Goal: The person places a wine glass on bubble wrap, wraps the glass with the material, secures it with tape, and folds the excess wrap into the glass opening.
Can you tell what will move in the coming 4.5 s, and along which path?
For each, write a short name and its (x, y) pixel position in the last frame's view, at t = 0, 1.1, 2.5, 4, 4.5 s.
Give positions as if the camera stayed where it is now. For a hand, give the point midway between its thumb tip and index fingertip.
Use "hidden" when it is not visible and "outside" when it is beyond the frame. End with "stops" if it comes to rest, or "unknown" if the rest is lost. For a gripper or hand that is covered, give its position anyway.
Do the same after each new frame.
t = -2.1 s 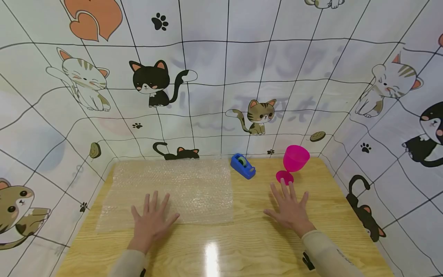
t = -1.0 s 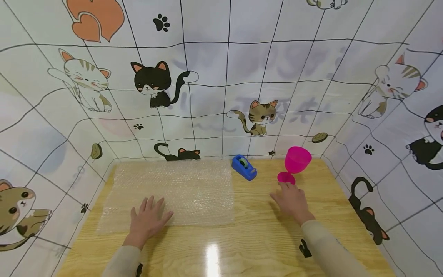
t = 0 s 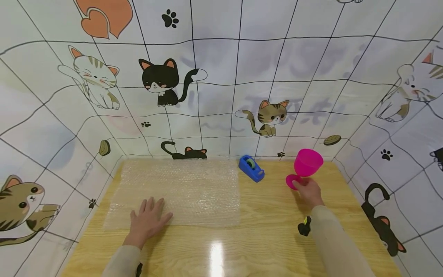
pink plastic wine glass: (305, 168) (304, 171) (288, 176) (268, 184) (257, 194)
clear bubble wrap sheet: (177, 192) (178, 193) (186, 199) (221, 214) (230, 215)
left hand: (169, 206) (167, 211) (165, 212) (176, 217) (184, 219)
right hand: (300, 182) (300, 175) (284, 183) (266, 194) (257, 206)

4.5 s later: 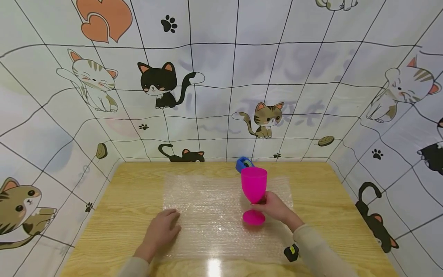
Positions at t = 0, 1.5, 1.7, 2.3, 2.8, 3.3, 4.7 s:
pink plastic wine glass: (254, 194) (227, 209) (224, 212) (221, 214) (219, 215) (216, 217) (216, 218)
clear bubble wrap sheet: (228, 215) (262, 212) (263, 210) (268, 213) stops
left hand: (182, 221) (209, 220) (211, 220) (216, 218) (208, 218) (209, 219) (211, 202)
right hand: (254, 206) (229, 219) (227, 221) (225, 222) (224, 222) stops

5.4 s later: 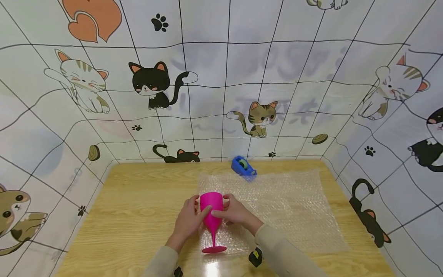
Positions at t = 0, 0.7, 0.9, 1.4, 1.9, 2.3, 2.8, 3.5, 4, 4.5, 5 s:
left hand: (207, 202) (206, 200) (196, 203) (197, 208) (202, 209) (205, 207) (204, 205) (204, 205) (206, 202) (206, 201) (209, 201)

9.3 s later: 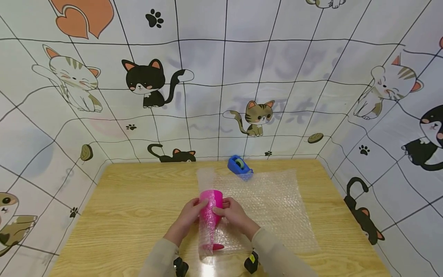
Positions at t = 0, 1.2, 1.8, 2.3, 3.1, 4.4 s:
clear bubble wrap sheet: (251, 211) (245, 211) stops

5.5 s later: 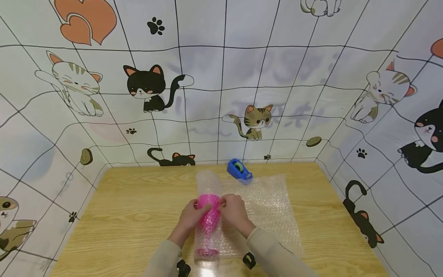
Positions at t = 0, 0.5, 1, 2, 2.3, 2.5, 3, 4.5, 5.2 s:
clear bubble wrap sheet: (243, 215) (243, 214) (243, 213) (240, 215) (238, 214) (237, 212) (236, 212) (234, 212) (232, 215)
right hand: (222, 206) (224, 206) (218, 209) stops

